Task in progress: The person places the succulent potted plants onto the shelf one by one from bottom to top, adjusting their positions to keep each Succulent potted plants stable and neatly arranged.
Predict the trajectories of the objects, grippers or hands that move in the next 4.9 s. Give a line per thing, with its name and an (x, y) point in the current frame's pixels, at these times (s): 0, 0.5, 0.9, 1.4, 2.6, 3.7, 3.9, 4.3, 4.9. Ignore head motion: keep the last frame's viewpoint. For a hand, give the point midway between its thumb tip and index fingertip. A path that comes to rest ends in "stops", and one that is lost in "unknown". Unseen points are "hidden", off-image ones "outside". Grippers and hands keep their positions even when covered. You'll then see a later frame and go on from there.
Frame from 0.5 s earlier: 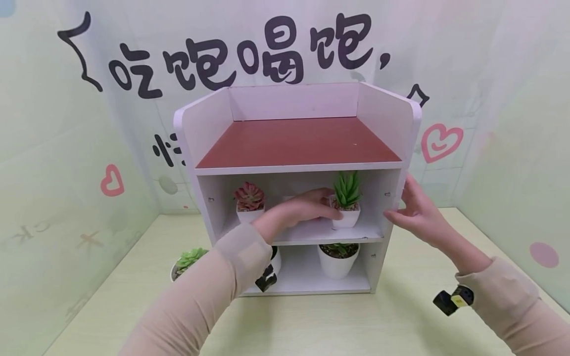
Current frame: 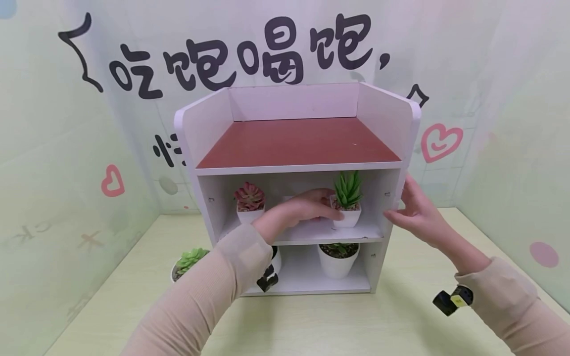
light green rosette succulent in round white pot: (188, 264) (188, 264) (188, 264) (188, 264) (197, 277) (197, 276) (195, 278) (187, 278) hidden
left hand: (330, 202) (304, 209) (233, 235) (174, 239) (180, 269) (182, 269) (181, 270) (172, 271) unknown

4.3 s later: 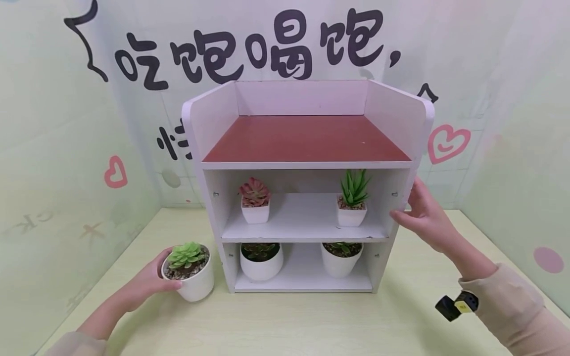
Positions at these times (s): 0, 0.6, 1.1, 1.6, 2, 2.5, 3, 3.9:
light green rosette succulent in round white pot: (190, 272) hidden hidden (172, 215) (230, 178) (297, 122) (344, 84) (373, 109)

